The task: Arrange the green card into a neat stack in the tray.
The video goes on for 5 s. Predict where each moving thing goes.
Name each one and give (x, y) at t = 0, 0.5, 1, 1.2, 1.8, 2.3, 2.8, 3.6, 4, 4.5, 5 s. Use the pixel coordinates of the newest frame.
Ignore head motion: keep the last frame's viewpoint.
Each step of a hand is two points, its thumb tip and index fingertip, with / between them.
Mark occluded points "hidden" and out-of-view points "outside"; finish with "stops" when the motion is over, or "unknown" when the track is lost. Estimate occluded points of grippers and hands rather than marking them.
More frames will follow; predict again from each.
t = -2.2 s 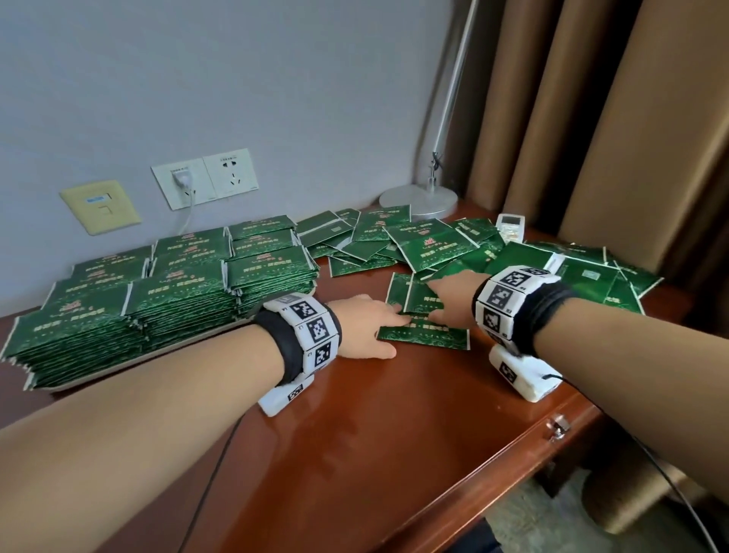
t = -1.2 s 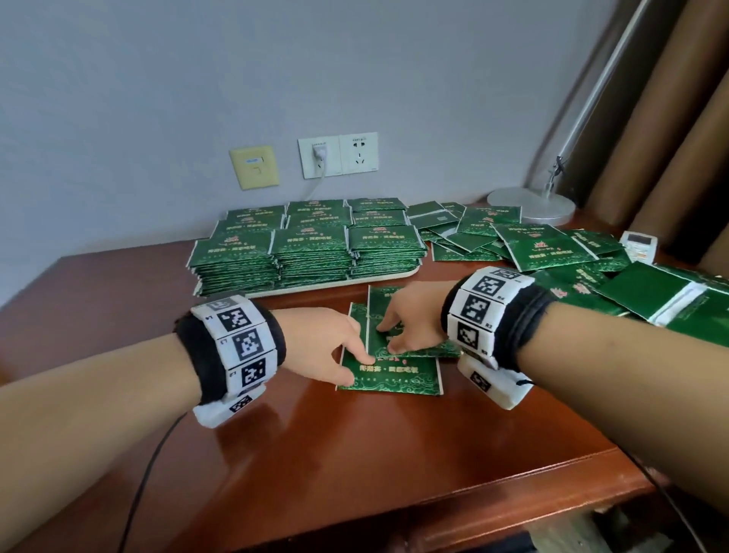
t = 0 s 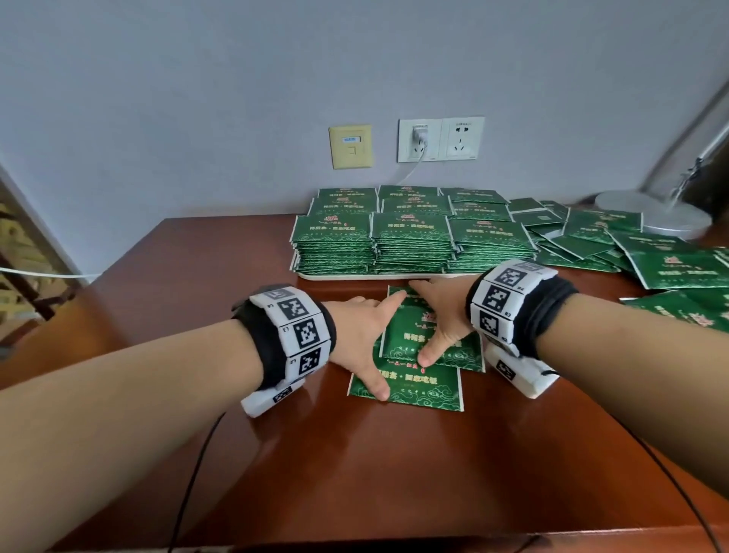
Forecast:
green card packet: (406, 374) (372, 366) (369, 334) (362, 322) (362, 331) (366, 323) (439, 265) (499, 235) stops
green card packet: (433, 333) (430, 299) (447, 288) (456, 305) (448, 319) (446, 315) (520, 236) (517, 194) (484, 198) (472, 198) (468, 196)
left hand: (389, 398)/(399, 286) (370, 396)/(382, 305) (370, 349)/(360, 321) (367, 326)/(373, 282) (371, 367)/(360, 304) (376, 371)/(366, 295) (450, 299)/(443, 237) (506, 254)/(494, 203) (493, 246)/(502, 220) stops
right hand: (418, 366)/(414, 284) (428, 310)/(425, 279) (447, 281)/(445, 282) (454, 290)/(449, 288) (442, 353)/(454, 298) (448, 359)/(448, 289) (539, 265)/(541, 217) (517, 218)/(532, 181) (489, 220)/(489, 185) (479, 217)/(473, 186) (475, 213)/(462, 184)

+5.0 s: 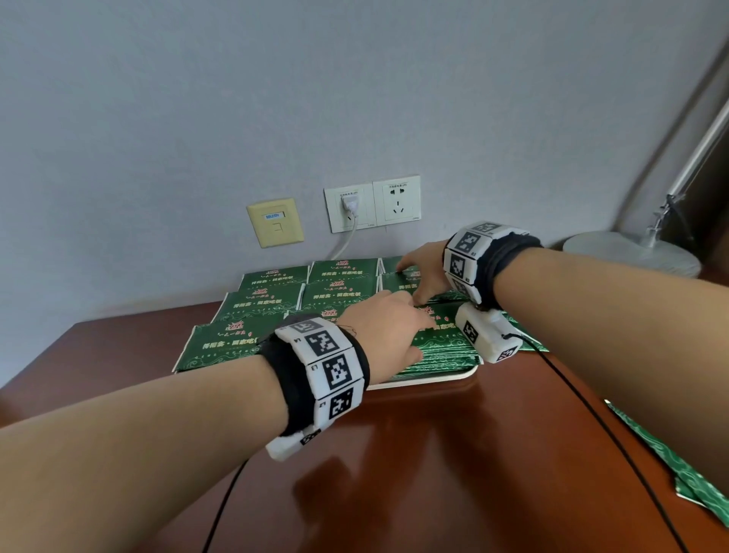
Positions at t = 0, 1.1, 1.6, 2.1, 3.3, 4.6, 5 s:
green card packet: hidden (698, 444) (688, 459) (616, 493) (250, 549) outside (184, 519)
green card packet: hidden outside (708, 504) (652, 545) outside (354, 472) (331, 511)
left hand: (425, 346)/(440, 314) (598, 482)/(638, 431) (607, 482)/(676, 458) (508, 512)/(588, 499) outside outside/(243, 459) (203, 546)/(203, 474)
right hand: (413, 298)/(398, 259) (716, 461)/(711, 395) outside/(721, 453) (631, 526)/(620, 477) (277, 550)/(277, 468) (352, 426)/(352, 394) (280, 518)/(324, 484)

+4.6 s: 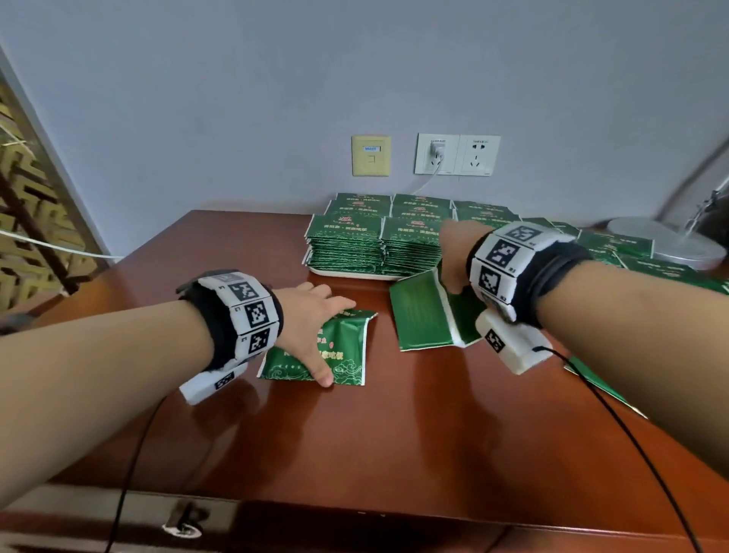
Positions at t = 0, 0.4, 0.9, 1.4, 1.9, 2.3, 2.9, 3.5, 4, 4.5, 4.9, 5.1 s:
green card packet: (319, 347) (321, 317) (328, 323) (326, 317) (344, 221) (362, 175) (360, 182) (364, 197) stops
green card packet: (439, 310) (422, 328) (409, 320) (404, 303) (421, 235) (432, 185) (421, 181) (421, 200) stops
green card packet: (601, 382) (601, 382) (601, 382) (601, 382) (601, 382) (601, 382) (601, 382) (601, 382) (601, 382) (601, 382) (601, 382) (619, 388)
left hand: (332, 387)/(353, 299) (336, 331)/(330, 298) (331, 363)/(334, 290) (319, 344)/(330, 296) (338, 240)/(345, 197) (357, 191)/(364, 159) (355, 191)/(361, 168) (365, 200)/(372, 187) (383, 176)/(393, 161) (536, 219)/(552, 201) (671, 381)/(691, 373) (663, 388)/(670, 382)
right hand: (445, 279)/(445, 262) (386, 327)/(419, 312) (407, 337)/(413, 319) (406, 341)/(407, 287) (424, 276)/(424, 218) (439, 216)/(436, 173) (425, 201)/(422, 171) (418, 202)/(410, 185) (430, 198)/(418, 180) (556, 237)/(545, 204) outside outside

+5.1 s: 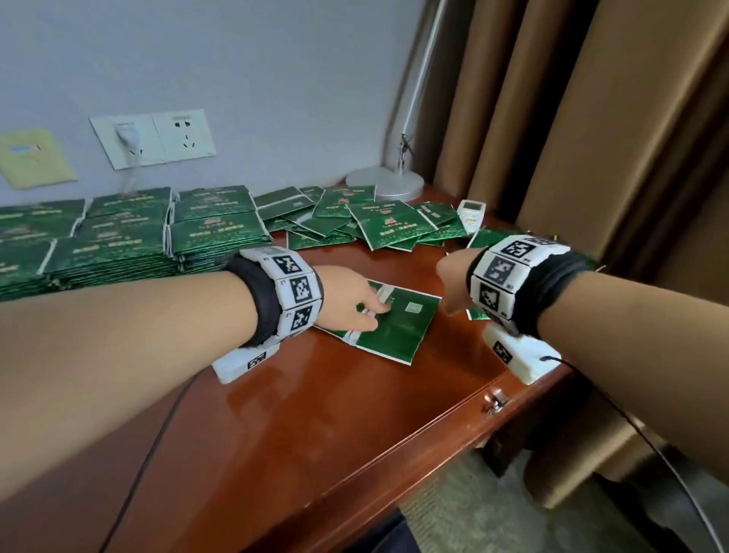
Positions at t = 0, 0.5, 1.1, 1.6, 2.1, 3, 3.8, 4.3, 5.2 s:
green card packet: (382, 320) (316, 337) (144, 401) (74, 427) (92, 411) (24, 416) (42, 412) (40, 414) (115, 242)
green card packet: (481, 308) (393, 298) (240, 376) (140, 401) (164, 373) (165, 372) (159, 349) (163, 350) (211, 223)
left hand: (376, 319)/(388, 308) (305, 330)/(329, 334) (99, 397)/(126, 401) (33, 406)/(39, 417) (38, 416)/(34, 339) (20, 436)/outside (29, 457)/(18, 372) (26, 459)/(13, 394) (119, 275)/(120, 203)
right hand: (444, 307)/(458, 289) (371, 337)/(371, 324) (204, 373)/(195, 365) (82, 402)/(61, 383) (137, 422)/(117, 346) (116, 417)/(119, 324) (114, 379)/(106, 313) (137, 399)/(152, 319) (215, 267)/(200, 201)

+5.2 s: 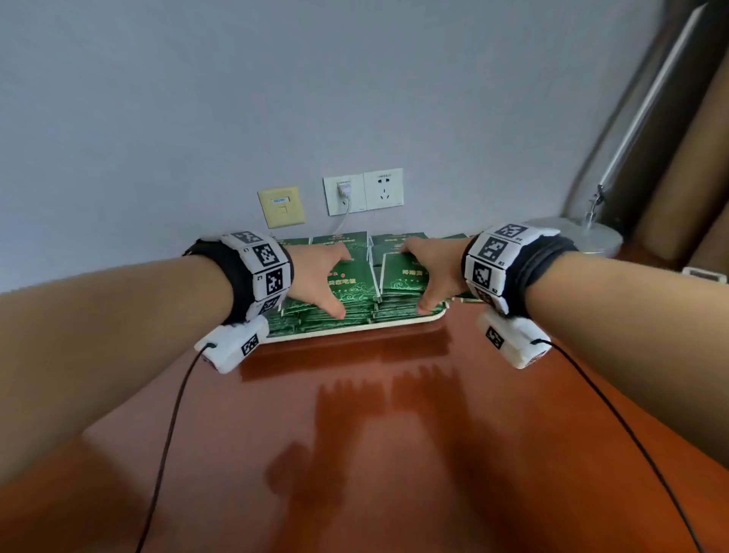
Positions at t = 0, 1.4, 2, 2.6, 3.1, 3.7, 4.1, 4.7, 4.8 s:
green card packet: (339, 280) (341, 256) stops
green card packet: (416, 275) (398, 236) stops
green card packet: (577, 287) (577, 287) (577, 287) (577, 287) (592, 284) (564, 312) (456, 355) (299, 407) (291, 415)
green card packet: hidden hidden hidden hidden outside (653, 383) (547, 408) (411, 400) (409, 395)
left hand: (348, 312)/(350, 252) (347, 265)/(353, 238) (360, 255)/(364, 228) (532, 318)/(533, 291) (578, 339)/(591, 295) (544, 370)/(558, 345) (443, 422)/(468, 403) (230, 490)/(250, 470) (225, 471)/(234, 456)
right hand: (416, 316)/(407, 254) (393, 243)/(381, 226) (408, 235)/(391, 218) (588, 305)/(566, 273) (718, 367)/(682, 327) (631, 362)/(581, 342) (511, 393)/(480, 386) (382, 391)/(353, 379) (377, 387)/(343, 369)

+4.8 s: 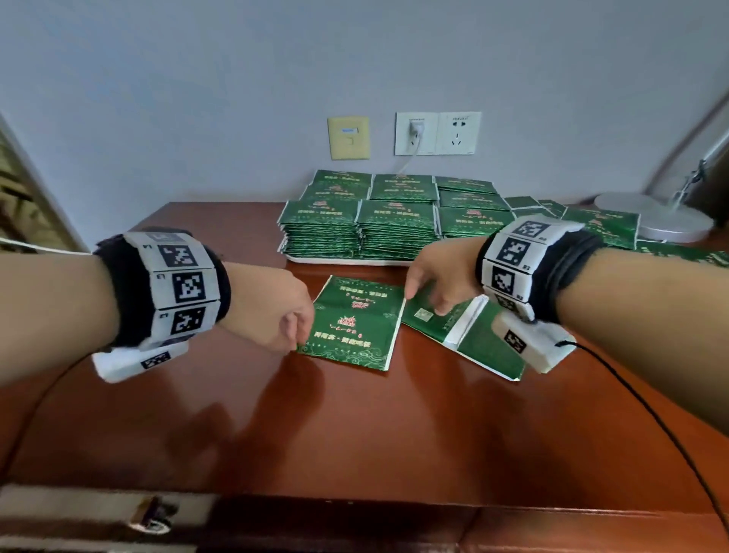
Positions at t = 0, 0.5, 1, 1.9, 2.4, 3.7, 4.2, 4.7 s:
green card packet: (352, 323) (351, 324) (333, 287) (324, 314) (350, 215) (341, 184) (344, 180) hidden
green card packet: (467, 327) (472, 335) (433, 294) (427, 312) (462, 222) (469, 197) (469, 190) hidden
left hand: (293, 354)/(297, 349) (351, 360)/(375, 279) (343, 289)/(352, 254) (336, 346)/(325, 297) (352, 252)/(359, 195) (344, 199)/(358, 177) (384, 182)/(396, 153) (557, 234)/(575, 207)
right hand: (437, 314)/(402, 294) (435, 329)/(426, 286) (428, 280)/(438, 263) (420, 345)/(414, 293) (454, 260)/(446, 206) (464, 210)/(451, 184) (489, 198)/(477, 166) (659, 260)/(638, 215)

